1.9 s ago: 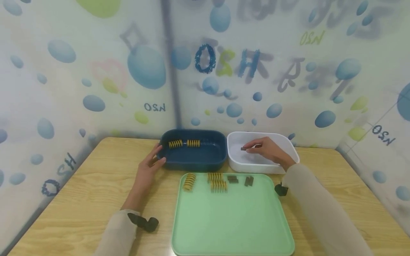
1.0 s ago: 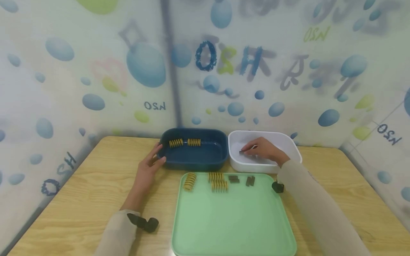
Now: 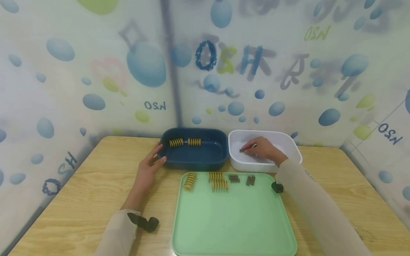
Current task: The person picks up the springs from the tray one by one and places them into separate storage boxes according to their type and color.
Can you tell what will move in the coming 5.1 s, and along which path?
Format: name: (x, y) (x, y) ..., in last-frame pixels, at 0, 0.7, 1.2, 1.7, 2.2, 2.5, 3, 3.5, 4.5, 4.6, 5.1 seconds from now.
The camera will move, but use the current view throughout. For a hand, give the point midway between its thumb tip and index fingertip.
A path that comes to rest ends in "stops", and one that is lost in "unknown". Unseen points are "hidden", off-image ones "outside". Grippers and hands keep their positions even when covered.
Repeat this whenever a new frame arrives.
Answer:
right hand: (241, 151) (244, 147) (257, 141) (265, 162) (260, 177) (256, 182) stops

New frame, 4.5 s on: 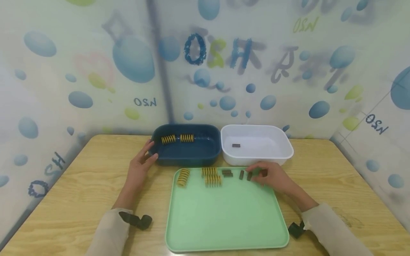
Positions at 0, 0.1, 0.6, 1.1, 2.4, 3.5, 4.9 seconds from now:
small brown spring: (249, 176) (249, 176) (251, 177) (250, 177) (249, 175) (257, 148) (250, 142)
right hand: (247, 176) (247, 176) (246, 178) (248, 179) (246, 176) (254, 150) (247, 144)

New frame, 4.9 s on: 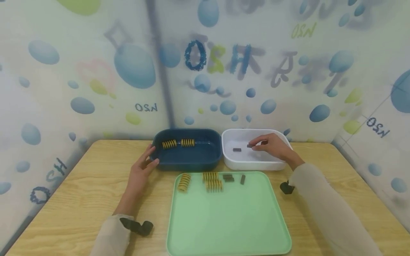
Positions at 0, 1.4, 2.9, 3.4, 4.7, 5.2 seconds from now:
right hand: (248, 147) (245, 152) (253, 150) (248, 166) (242, 183) (243, 183)

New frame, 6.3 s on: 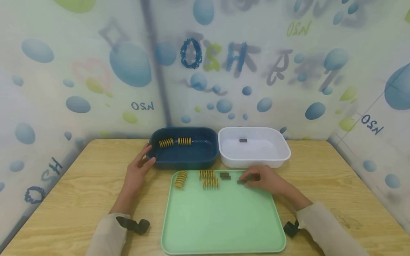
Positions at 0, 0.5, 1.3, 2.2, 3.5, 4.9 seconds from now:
small brown spring: (242, 182) (241, 181) (242, 182) (246, 175) (239, 146) (234, 147)
right hand: (239, 183) (240, 182) (240, 183) (245, 175) (238, 147) (233, 148)

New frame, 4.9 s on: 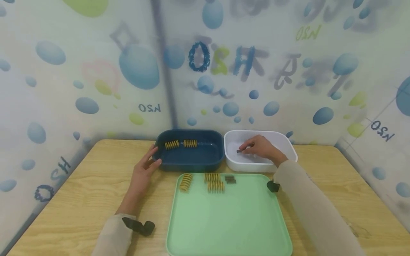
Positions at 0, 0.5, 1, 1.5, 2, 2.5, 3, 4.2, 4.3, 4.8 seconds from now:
right hand: (238, 151) (237, 154) (237, 151) (238, 153) (235, 152) (237, 145) (232, 173) (230, 183) stops

